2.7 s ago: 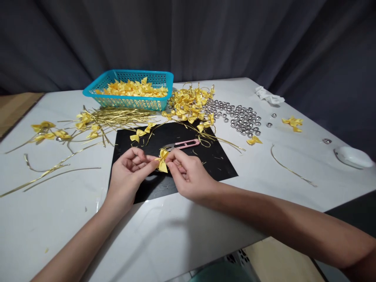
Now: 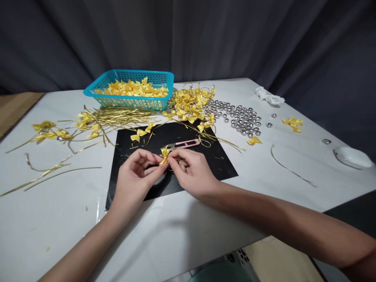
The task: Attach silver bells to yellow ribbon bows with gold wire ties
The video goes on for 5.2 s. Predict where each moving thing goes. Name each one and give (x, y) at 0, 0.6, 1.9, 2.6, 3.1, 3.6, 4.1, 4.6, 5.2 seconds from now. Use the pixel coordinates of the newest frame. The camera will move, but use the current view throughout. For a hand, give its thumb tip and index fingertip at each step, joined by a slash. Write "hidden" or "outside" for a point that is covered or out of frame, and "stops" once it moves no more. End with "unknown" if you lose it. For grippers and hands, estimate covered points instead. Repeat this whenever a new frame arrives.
left hand: (168, 163)/(155, 163) (166, 162)/(153, 163) (161, 159)/(153, 160) (161, 159)/(158, 159) (163, 160)/(157, 158) (159, 160)/(153, 158) (160, 162)/(153, 160) (160, 163)/(154, 161) (162, 163)/(155, 163)
right hand: (169, 159)/(167, 165) (167, 157)/(169, 163) (177, 156)/(170, 155) (171, 153)/(171, 155) (167, 155)/(170, 158) (169, 162)/(163, 165) (170, 162)/(164, 168) (170, 162)/(166, 168) (170, 163)/(167, 170)

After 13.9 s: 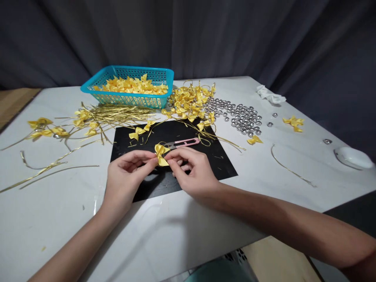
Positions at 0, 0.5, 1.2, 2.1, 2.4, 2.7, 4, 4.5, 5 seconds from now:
left hand: (159, 159)/(154, 156) (160, 159)/(156, 157) (161, 159)/(156, 158) (153, 161)/(155, 164) stops

